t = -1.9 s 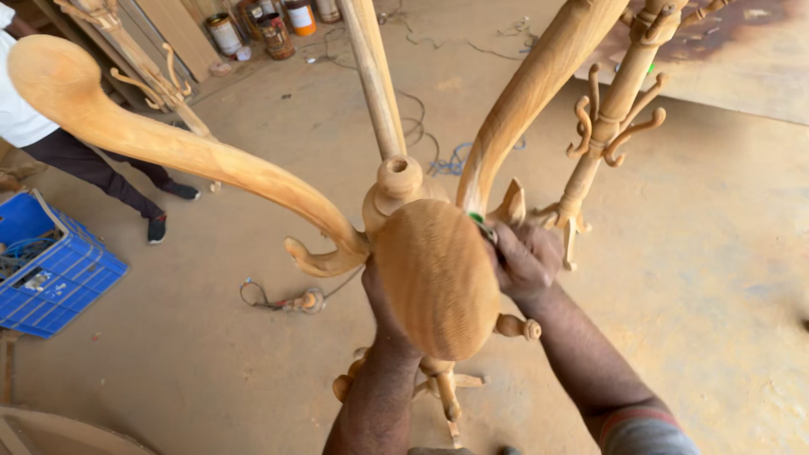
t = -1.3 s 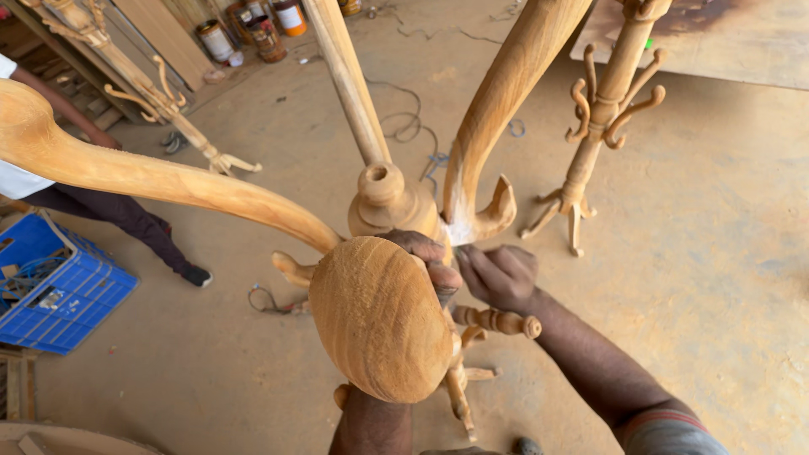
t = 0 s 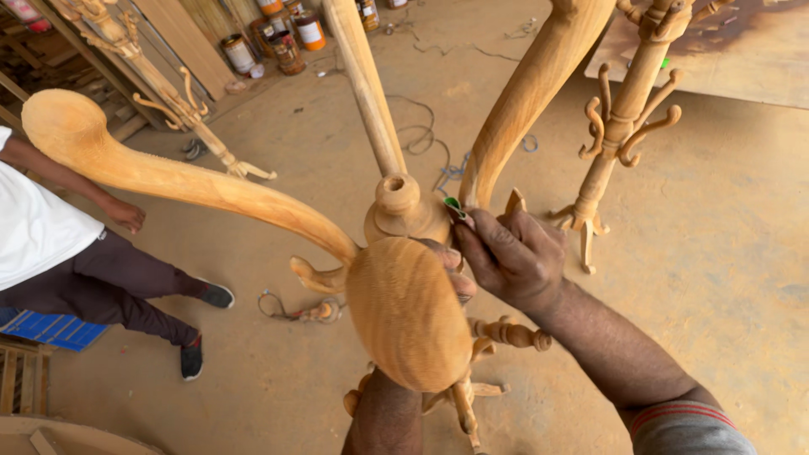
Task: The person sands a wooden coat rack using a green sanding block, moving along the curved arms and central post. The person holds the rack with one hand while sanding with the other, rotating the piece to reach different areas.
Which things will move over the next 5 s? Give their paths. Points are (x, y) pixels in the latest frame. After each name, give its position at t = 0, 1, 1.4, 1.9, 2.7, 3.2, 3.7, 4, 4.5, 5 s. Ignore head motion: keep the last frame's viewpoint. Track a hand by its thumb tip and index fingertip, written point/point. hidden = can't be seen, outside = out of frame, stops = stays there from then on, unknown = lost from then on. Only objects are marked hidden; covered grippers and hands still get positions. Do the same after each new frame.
wooden coat rack: hidden (399, 220) (406, 226) (400, 223) (398, 223) (403, 228) (397, 234) (401, 238) (403, 227) (375, 264)
green sanding block with sandpaper: (458, 211) (508, 255) hidden hidden (485, 237) (534, 251) (471, 251) (475, 250) (474, 233) (437, 256)
right hand: (470, 233)/(482, 216) (471, 250)/(503, 246) (476, 259)/(501, 250) (476, 224)/(515, 233) (475, 242)/(508, 247) (535, 245)/(574, 240) (464, 261)/(500, 257) (465, 260)/(500, 260) (468, 255)/(501, 248) (434, 272)/(462, 259)

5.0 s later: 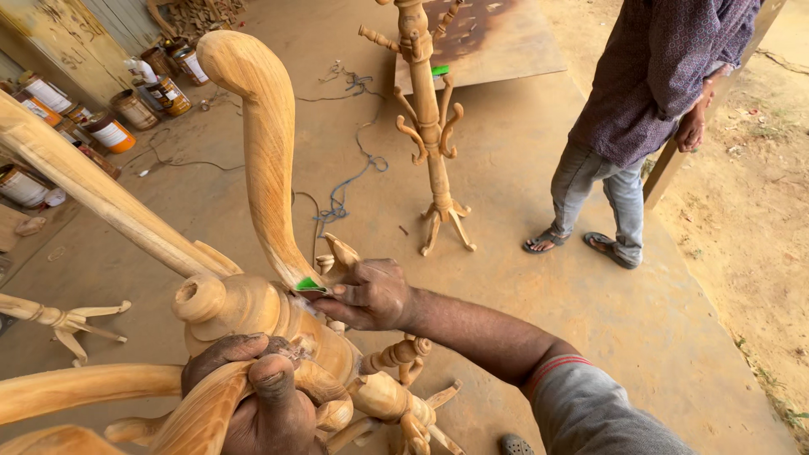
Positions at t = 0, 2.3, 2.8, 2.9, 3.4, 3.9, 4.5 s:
wooden coat rack: (259, 329) (271, 315) (299, 296) (305, 292) (335, 273) (303, 256) (303, 256)
green sanding block with sandpaper: (312, 289) (455, 422) (480, 396) (489, 379) (502, 333) (463, 312) (410, 244)
left hand: (276, 360)/(260, 348) (251, 384)/(218, 361) unknown
right hand: (319, 306)/(334, 280) (451, 423)/(458, 413) (478, 397)/(478, 392) (487, 382)/(488, 375) (493, 322)/(483, 305) (468, 296)/(460, 295) (394, 236)/(386, 248)

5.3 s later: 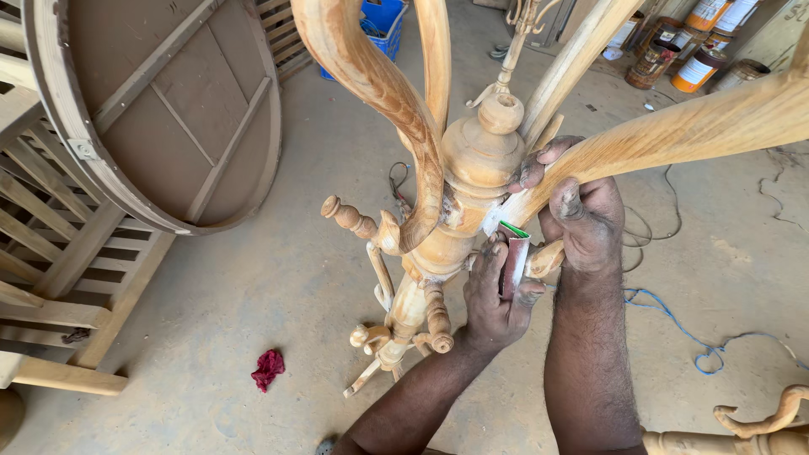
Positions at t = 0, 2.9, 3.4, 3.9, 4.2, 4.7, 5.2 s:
wooden coat rack: (468, 202) hidden hidden hidden (475, 225) (479, 213) (480, 211)
green sanding block with sandpaper: (513, 257) hidden hidden hidden (478, 278) (520, 236) (521, 245)

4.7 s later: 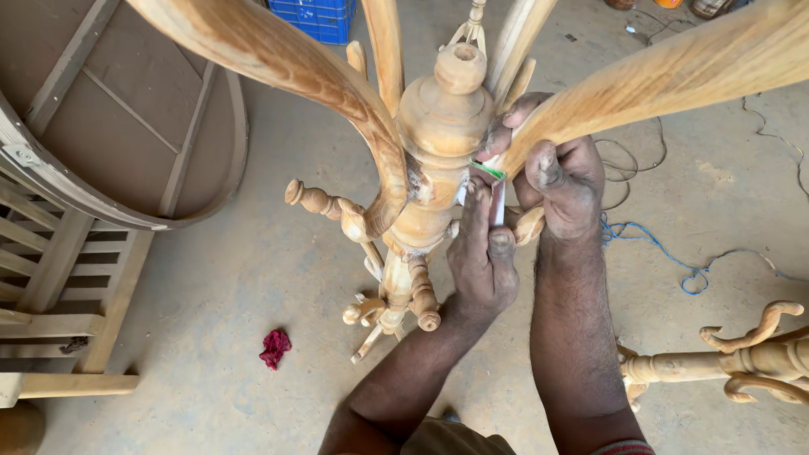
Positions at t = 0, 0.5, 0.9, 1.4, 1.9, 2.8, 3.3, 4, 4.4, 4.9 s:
green sanding block with sandpaper: (493, 192) (494, 202) (496, 183) (502, 196) (507, 209) (507, 230) (530, 228) (494, 238) (501, 274) (458, 351)
left hand: (499, 245)/(482, 204) (506, 243)/(492, 202) (503, 237)/(486, 198) (506, 240)/(492, 203) (526, 240)/(504, 197) (544, 262)/(529, 228) (537, 261)/(531, 236) (512, 260)/(505, 230) (503, 294)/(498, 259) (452, 373)/(456, 331)
right hand: (541, 155)/(513, 121) (547, 152)/(522, 116) (549, 151)/(524, 120) (557, 144)/(533, 112) (563, 143)/(538, 119) (562, 158)/(538, 124) (646, 155)/(507, 139) (623, 143)/(476, 133) (576, 153)/(488, 124) (549, 259)/(548, 224)

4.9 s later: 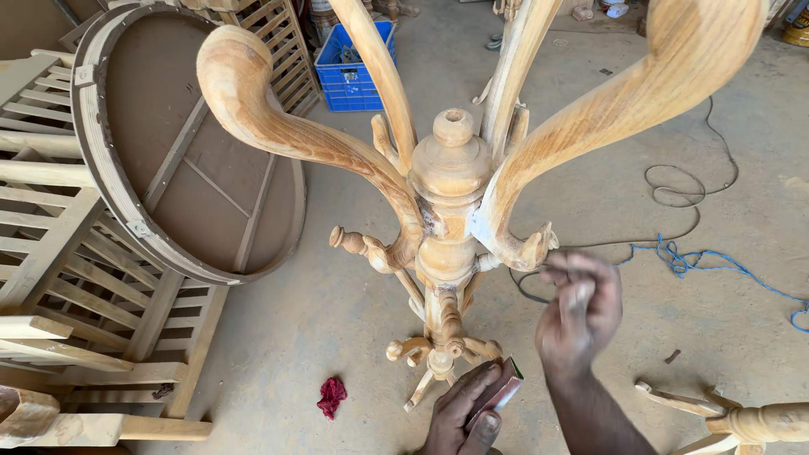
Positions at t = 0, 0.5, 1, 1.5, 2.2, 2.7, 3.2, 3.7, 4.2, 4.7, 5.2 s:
wooden coat rack: (449, 212) (449, 212) (449, 212) (449, 212) (465, 208) (463, 210) (469, 208) (462, 211) (461, 200) (452, 208) (458, 200)
green sanding block with sandpaper: (498, 389) (510, 375) (510, 355) (492, 339) (488, 262) (501, 248) (533, 227) (496, 249) (529, 210) (488, 243) (526, 212)
left hand: (492, 412)/(495, 368) (498, 405)/(484, 361) (494, 376)/(489, 340) (486, 357)/(483, 325) (484, 269)/(474, 249) (499, 261)/(492, 239) (514, 255)/(502, 230) (507, 249)/(500, 229) (502, 243)/(494, 226) (500, 237)/(491, 219) (501, 242)/(492, 226)
right hand: (576, 284)/(573, 251) (500, 383)/(495, 345) (504, 387)/(499, 331) (490, 359)/(493, 302) (566, 189)/(546, 221) (568, 193)/(548, 227) (581, 193)/(552, 227) (573, 193)/(546, 228) (565, 194)/(540, 226) (555, 197)/(530, 225) (559, 195)/(540, 229)

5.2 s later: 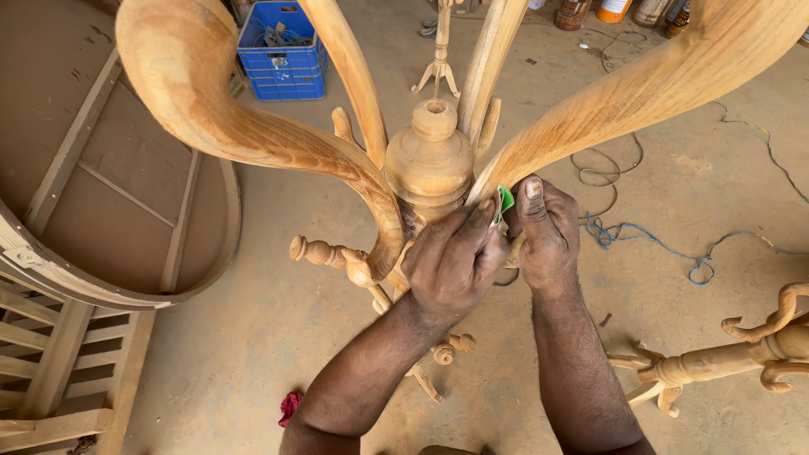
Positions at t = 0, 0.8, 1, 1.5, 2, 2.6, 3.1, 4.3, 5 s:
wooden coat rack: (430, 196) (439, 197) (441, 188) (441, 185) (439, 182) (433, 164) (443, 183) (435, 163) (441, 156)
green sanding block with sandpaper: (502, 205) (479, 232) (510, 199) (498, 199) (502, 189) (515, 151) (476, 228) (505, 151) (524, 149)
left hand: (478, 236)/(469, 221) (490, 219)/(484, 199) (491, 224)/(480, 208) (490, 220)/(480, 206) (489, 220)/(477, 203) (494, 215)/(480, 200) (492, 212)/(480, 205) (492, 206)/(479, 187) (506, 201)/(489, 181)
right hand: (532, 186)/(512, 219) (549, 172)/(519, 195) (551, 168)/(520, 192) (550, 164)/(520, 191) (551, 168)/(524, 196) (548, 165)/(514, 183) (549, 160)/(525, 188) (556, 159)/(523, 184) (557, 148)/(522, 165)

